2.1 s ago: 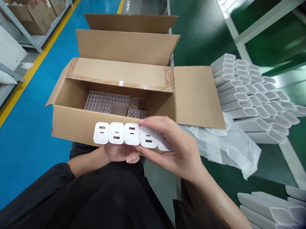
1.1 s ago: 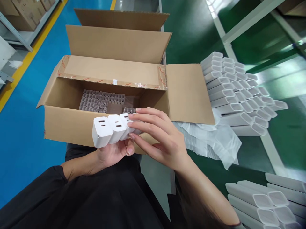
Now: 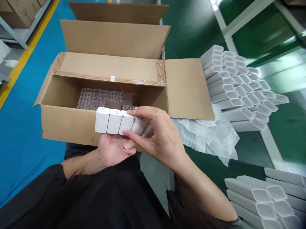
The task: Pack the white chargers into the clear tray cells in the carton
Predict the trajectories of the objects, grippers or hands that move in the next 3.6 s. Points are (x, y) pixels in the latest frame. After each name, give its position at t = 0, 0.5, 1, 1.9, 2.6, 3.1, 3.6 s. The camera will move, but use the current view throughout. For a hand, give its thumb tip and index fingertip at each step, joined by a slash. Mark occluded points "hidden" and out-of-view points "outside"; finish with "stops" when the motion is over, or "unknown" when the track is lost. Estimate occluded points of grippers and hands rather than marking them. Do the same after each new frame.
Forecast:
row of five white chargers: (126, 123) (124, 126) (124, 125) (113, 130) (110, 134) (106, 134) (109, 123)
left hand: (120, 122)/(130, 116) (118, 121)/(133, 116) (118, 123)/(128, 119) (102, 129)/(123, 125) unknown
right hand: (127, 130)/(131, 115) (128, 135)/(126, 120) (128, 136)/(126, 118) (126, 145)/(135, 108) (126, 151)/(122, 121) (125, 155)/(120, 127) (151, 102)/(143, 103)

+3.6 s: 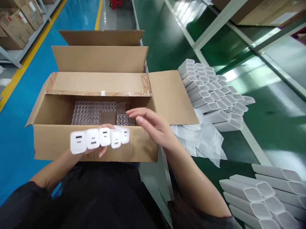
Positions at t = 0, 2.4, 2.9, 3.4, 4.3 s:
row of five white chargers: hidden hidden hidden (111, 104) (133, 110)
right hand: (136, 117)/(130, 118) (150, 106)/(146, 105) (150, 106)/(146, 105) (149, 106)/(145, 106) (147, 106)/(143, 105)

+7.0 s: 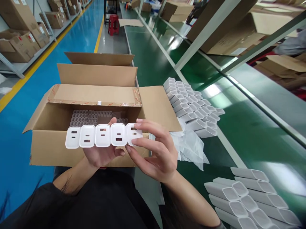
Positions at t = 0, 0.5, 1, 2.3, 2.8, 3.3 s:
row of five white chargers: (103, 135) (104, 137) (103, 141) (99, 145) (100, 142) (101, 140)
right hand: (130, 143)/(133, 144) (134, 143)/(134, 148) (134, 144)/(133, 148) (120, 155)/(127, 138) (121, 151)/(129, 132) (122, 149)/(130, 128)

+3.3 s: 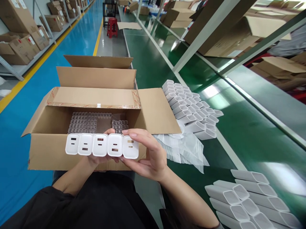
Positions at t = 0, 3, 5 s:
row of five white chargers: (100, 145) (111, 142) hidden
right hand: (122, 154)/(129, 134) (117, 150)/(114, 152) (142, 119)/(140, 116)

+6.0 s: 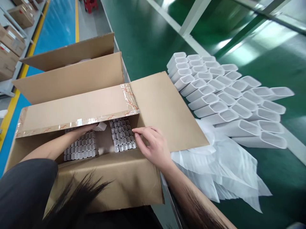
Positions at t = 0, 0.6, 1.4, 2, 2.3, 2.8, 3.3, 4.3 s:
row of five white chargers: (99, 127) (80, 184) outside outside outside outside outside outside
left hand: (97, 121)/(99, 122) (56, 194)/(86, 167) outside/(101, 205) outside/(105, 206) outside outside outside outside
right hand: (137, 134)/(133, 132) (133, 135)/(129, 132) (132, 136)/(128, 132) (132, 137)/(128, 133) (129, 145)/(126, 139) outside outside outside

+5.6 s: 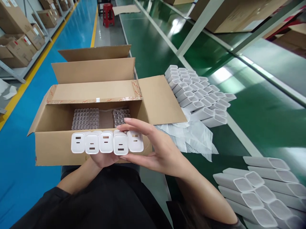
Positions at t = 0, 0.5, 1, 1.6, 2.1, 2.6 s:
row of five white chargers: (106, 142) (105, 142) (105, 141) (106, 139) (118, 144) (119, 143)
right hand: (124, 155)/(123, 119) (124, 153)/(123, 122) (123, 152)/(124, 121) (123, 147)/(122, 120) (118, 153)/(113, 136) (117, 153)/(115, 138)

